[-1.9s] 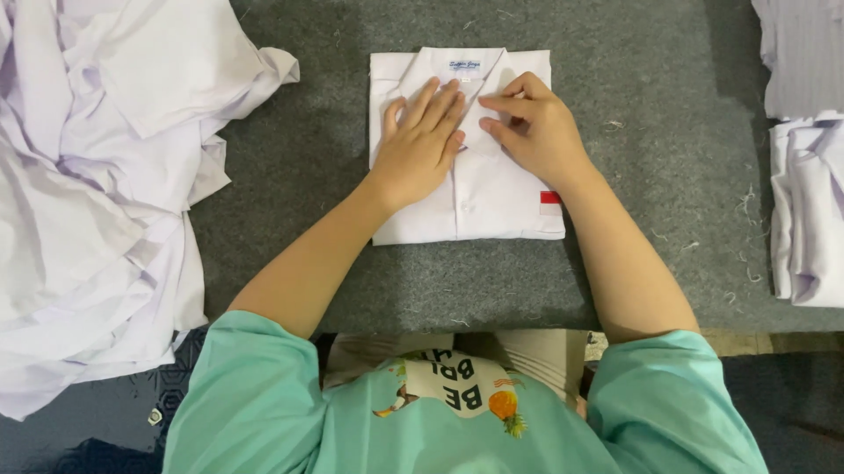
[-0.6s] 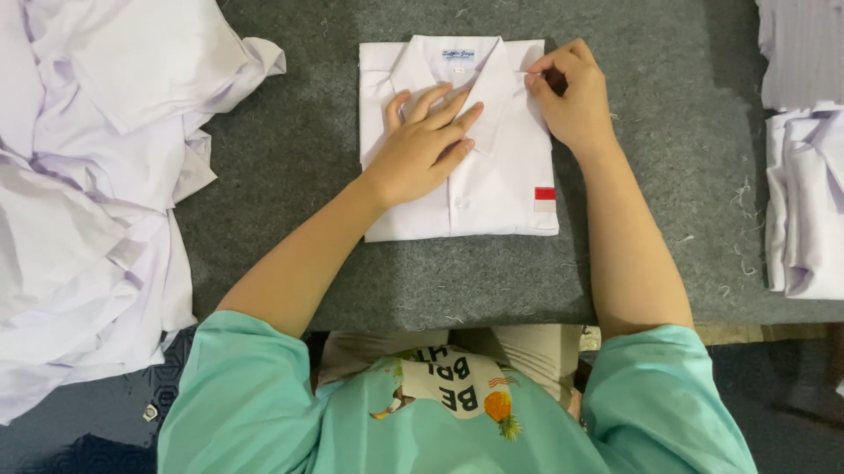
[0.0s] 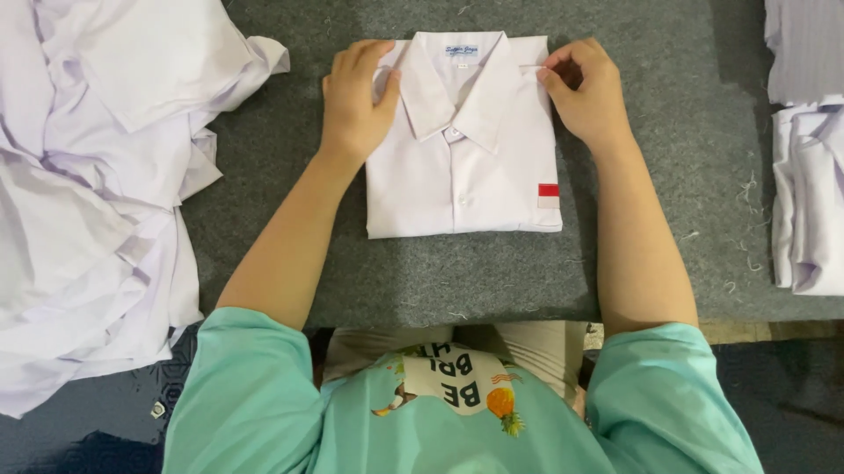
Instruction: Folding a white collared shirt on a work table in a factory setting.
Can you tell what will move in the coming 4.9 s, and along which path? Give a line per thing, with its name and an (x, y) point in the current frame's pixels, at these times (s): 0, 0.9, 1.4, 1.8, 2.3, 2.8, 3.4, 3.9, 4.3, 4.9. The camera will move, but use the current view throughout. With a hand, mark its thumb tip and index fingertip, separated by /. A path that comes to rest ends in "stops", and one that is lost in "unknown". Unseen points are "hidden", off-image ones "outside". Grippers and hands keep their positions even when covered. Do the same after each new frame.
left hand: (396, 77)/(395, 48) (409, 65)/(409, 57) (411, 50)/(415, 42) (411, 38)/(418, 32) (405, 41)/(412, 31) (460, 109)/(450, 62) (367, 72)/(366, 67) (364, 69)/(365, 68) (385, 70)/(389, 69) (381, 64)/(389, 69)
right hand: (546, 70)/(547, 71) (516, 64)/(520, 61) (513, 55)/(515, 64) (520, 42)/(510, 34) (520, 43)/(517, 29) (472, 102)/(482, 53) (409, 193)/(407, 118) (401, 224)/(384, 164) (535, 81)/(523, 71) (536, 64)/(536, 67)

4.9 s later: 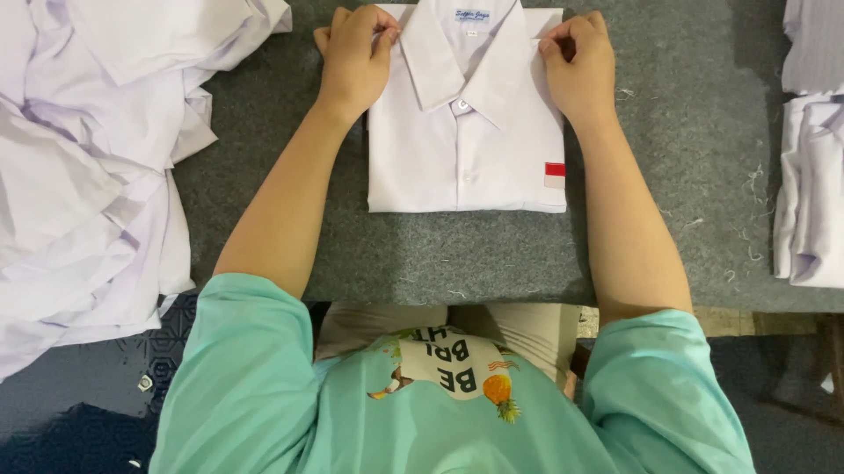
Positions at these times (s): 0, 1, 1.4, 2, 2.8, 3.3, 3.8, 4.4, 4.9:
left hand: (387, 32)/(395, 38) (381, 28)/(386, 40) (503, 172)/(487, 177) (531, 262)/(563, 204) (502, 172)/(503, 89) (502, 233)/(523, 111) (494, 229)/(513, 114) (487, 135)/(500, 85) (473, 103)/(491, 81)
right hand: (548, 41)/(548, 44) (547, 37)/(548, 43) (517, 57)/(512, 41) (464, 99)/(453, 53) (522, 65)/(510, 54) (523, 71)/(508, 57) (519, 66)/(513, 55) (517, 79)/(509, 54) (450, 227)/(481, 164)

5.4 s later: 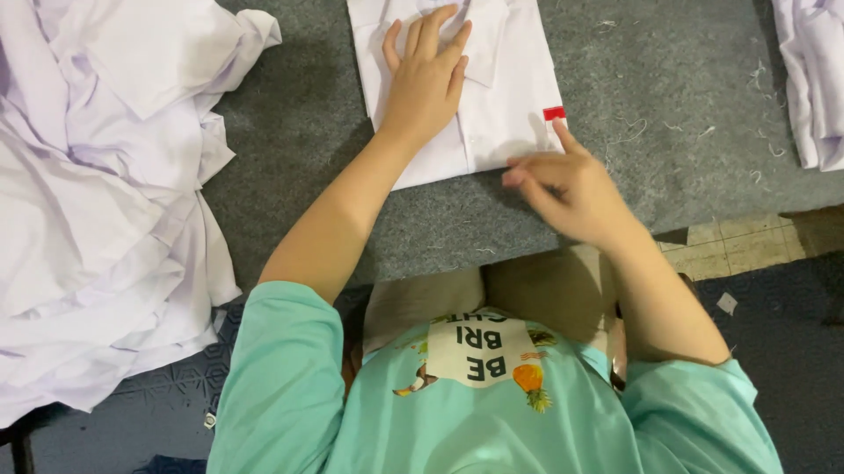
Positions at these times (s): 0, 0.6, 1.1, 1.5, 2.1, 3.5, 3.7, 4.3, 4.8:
left hand: (465, 61)/(475, 31) (500, 98)/(494, 42) (403, 26)/outside (361, 29)/(360, 30) (360, 38)/(348, 31) (383, 159)/(357, 129) (387, 171)/(360, 140) (384, 173)/(358, 139) (385, 176)/(340, 132)
right hand: (514, 176)/(505, 161) (504, 62)/(502, 21) (537, 32)/(543, 21) outside outside (573, 128)/(576, 103) (572, 130)/(578, 107) (567, 137)/(576, 109) (566, 139)/(569, 108)

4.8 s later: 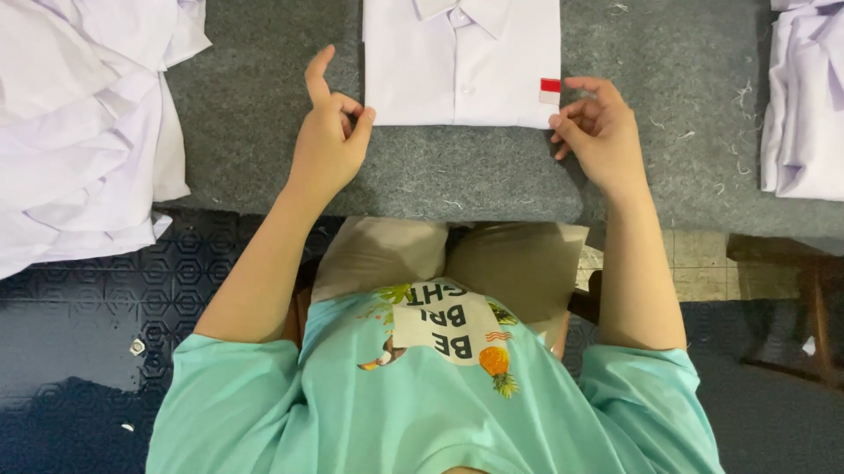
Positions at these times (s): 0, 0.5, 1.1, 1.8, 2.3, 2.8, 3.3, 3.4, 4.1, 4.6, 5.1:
left hand: (369, 113)/(331, 53) (378, 119)/(335, 57) (459, 74)/(446, 10) (451, 2)/outside outside outside outside outside outside outside (519, 6)/outside
right hand: (555, 118)/(565, 86) (552, 117)/(567, 88) (462, 59)/(483, 8) outside outside outside outside outside outside outside outside

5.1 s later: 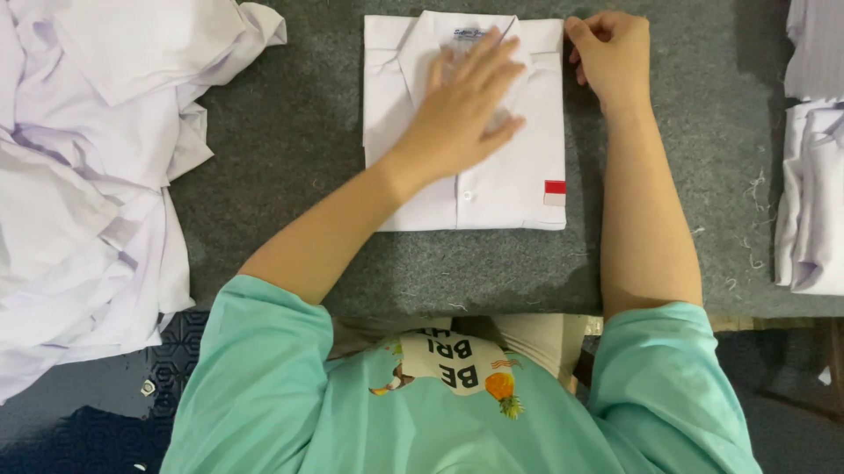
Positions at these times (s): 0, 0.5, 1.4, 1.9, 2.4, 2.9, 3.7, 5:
folded white collared shirt with red patch: (464, 124) (463, 122) (462, 126) (460, 126) (464, 134) (461, 139) (467, 141) outside
left hand: (521, 118)/(521, 64) (539, 180)/(550, 113) (395, 22)/outside (480, 71)/(472, 21) (491, 111)/(469, 42) (449, 238)/(433, 171) (396, 96)/(386, 108) (843, 190)/(808, 201)
right hand: (571, 18)/(572, 42) (559, 21)/(560, 33) (515, 40)/(556, 3) (485, 61)/(503, 8) (483, 80)/(506, 23) (473, 249)/(487, 186) (537, 126)/(549, 131) outside

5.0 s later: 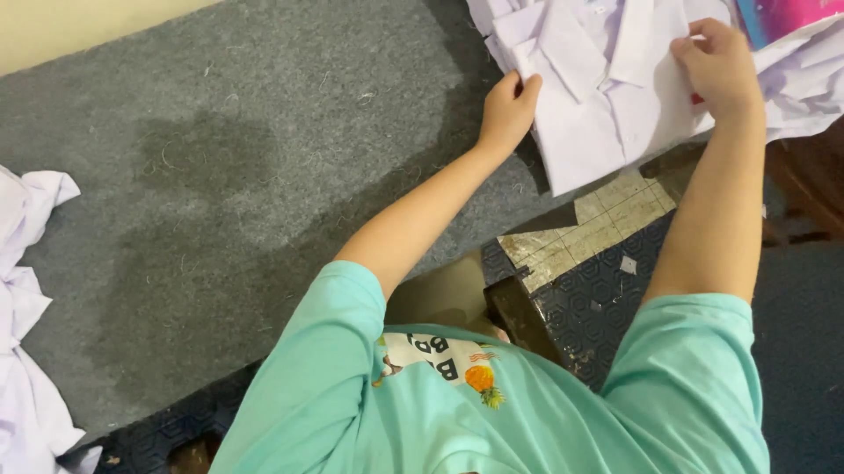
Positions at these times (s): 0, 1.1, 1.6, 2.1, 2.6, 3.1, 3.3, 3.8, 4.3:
folded white collared shirt with red patch: (615, 82) (605, 81) (605, 87) (605, 87) (607, 84) (603, 70) (599, 72) (594, 63) (593, 72)
stack of folded white shirts: (508, 7) (508, 7) outside outside outside stops
left hand: (537, 80)/(526, 98) (510, 44)/(504, 43) unknown
right hand: (680, 44)/(680, 41) (632, 9)/(641, 22) outside outside (640, 22)/(656, 29) outside/(657, 5) (627, 4)/(641, 11) (634, 0)/outside (578, 32)/(597, 3)

